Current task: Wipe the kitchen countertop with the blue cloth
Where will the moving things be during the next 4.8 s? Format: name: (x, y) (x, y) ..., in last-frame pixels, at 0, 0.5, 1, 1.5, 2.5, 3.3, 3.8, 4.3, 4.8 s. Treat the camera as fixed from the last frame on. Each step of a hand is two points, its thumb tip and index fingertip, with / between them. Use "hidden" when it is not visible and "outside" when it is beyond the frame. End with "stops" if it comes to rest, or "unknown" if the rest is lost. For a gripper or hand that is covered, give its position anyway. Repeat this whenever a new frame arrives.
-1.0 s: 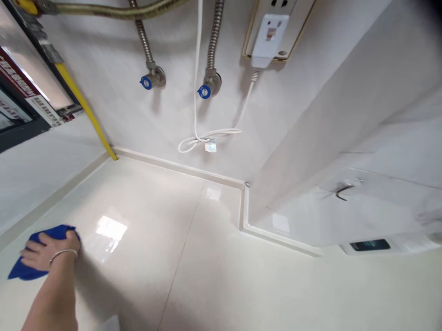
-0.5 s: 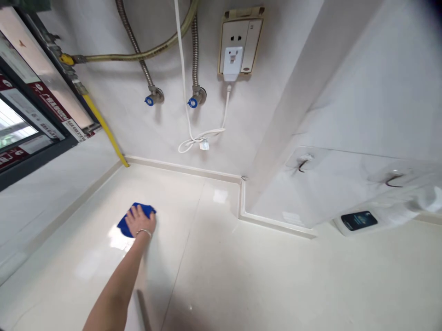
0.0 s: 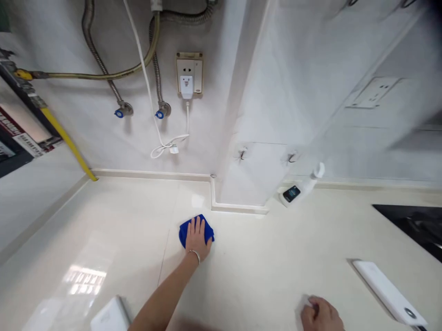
blue cloth: (196, 232) (235, 281) (182, 225) (159, 223) (213, 281) (220, 299) (237, 286) (285, 289) (281, 284)
left hand: (208, 239)/(203, 219) (245, 311)/(252, 278) (195, 231)/(190, 215) (174, 220)/(163, 211) (227, 287)/(219, 262) (229, 318)/(233, 291) (249, 301)/(251, 279) (273, 267)/(274, 255) (231, 229)/(224, 218)
right hand: (311, 305)/(309, 299) (316, 306)/(312, 299) (319, 308)/(313, 299) (321, 308)/(314, 299) (318, 310)/(311, 301) (268, 303)/(258, 294) (283, 318)/(275, 294) (301, 318)/(301, 289) (272, 296)/(275, 273)

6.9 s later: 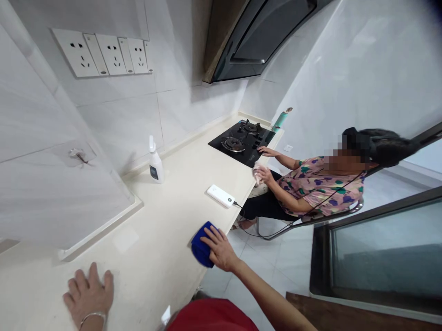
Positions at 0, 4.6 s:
blue cloth: (206, 244) (195, 250)
right hand: (213, 254)/(202, 240) (191, 261)/(184, 245)

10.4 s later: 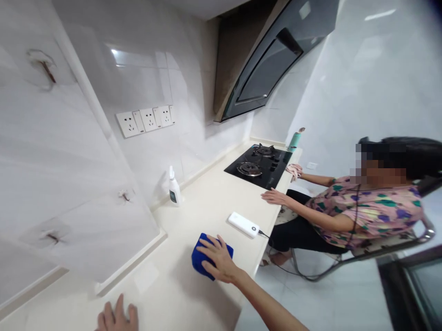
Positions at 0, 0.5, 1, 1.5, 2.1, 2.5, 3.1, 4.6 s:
blue cloth: (211, 256) (208, 265) (206, 257) (207, 271) (207, 273) (205, 277) (210, 293) (187, 277)
right hand: (206, 262)/(201, 249) (215, 258)/(215, 247) (210, 255)/(206, 251) (214, 299)/(203, 283) (211, 265)/(209, 249) (214, 275)/(207, 271) outside/(210, 300) (192, 266)/(188, 250)

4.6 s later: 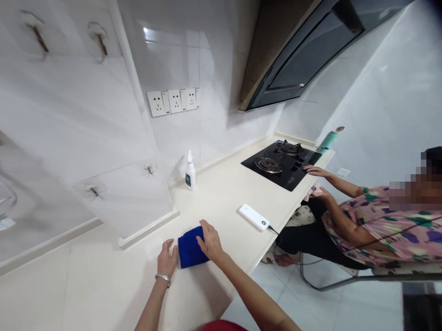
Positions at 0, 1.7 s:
blue cloth: (193, 247) (173, 195)
left hand: (174, 247)/(172, 242) (148, 243)/(127, 250)
right hand: (198, 240)/(196, 226) (177, 188)/(172, 189)

